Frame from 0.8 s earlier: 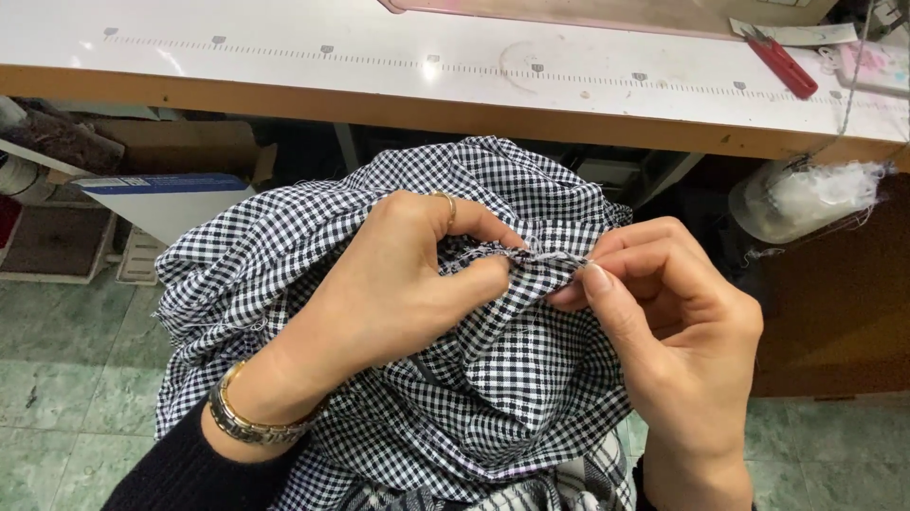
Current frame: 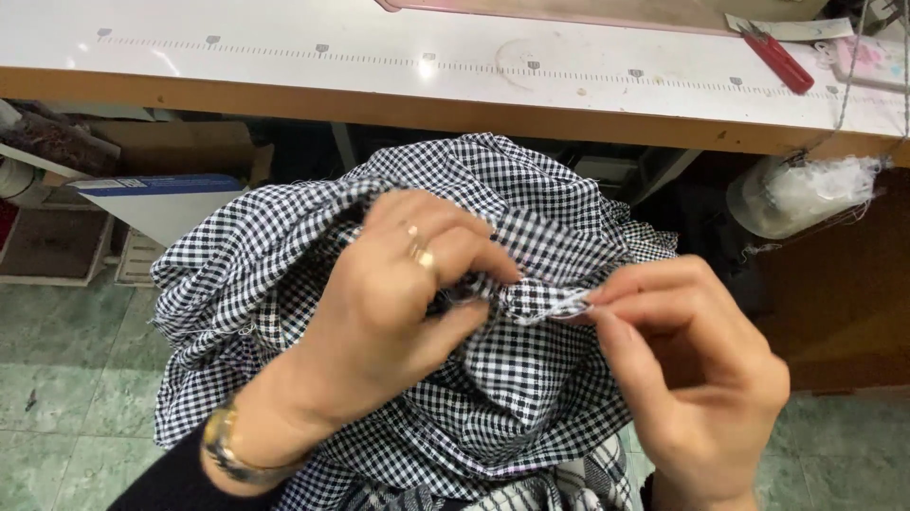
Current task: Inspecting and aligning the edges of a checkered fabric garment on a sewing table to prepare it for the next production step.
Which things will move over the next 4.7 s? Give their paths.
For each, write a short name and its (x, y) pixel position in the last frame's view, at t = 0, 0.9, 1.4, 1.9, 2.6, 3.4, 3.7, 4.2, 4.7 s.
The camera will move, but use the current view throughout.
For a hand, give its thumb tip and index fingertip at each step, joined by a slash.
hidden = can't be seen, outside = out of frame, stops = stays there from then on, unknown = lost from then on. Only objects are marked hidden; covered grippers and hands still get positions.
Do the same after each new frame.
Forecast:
left hand: (491, 290)/(501, 278) (474, 271)/(477, 297) (461, 281)/(480, 309) (442, 299)/(481, 325) (453, 310)/(470, 303) (472, 332)/(449, 285) (439, 292)/(447, 314) (461, 319)/(487, 319) (462, 324)/(493, 320)

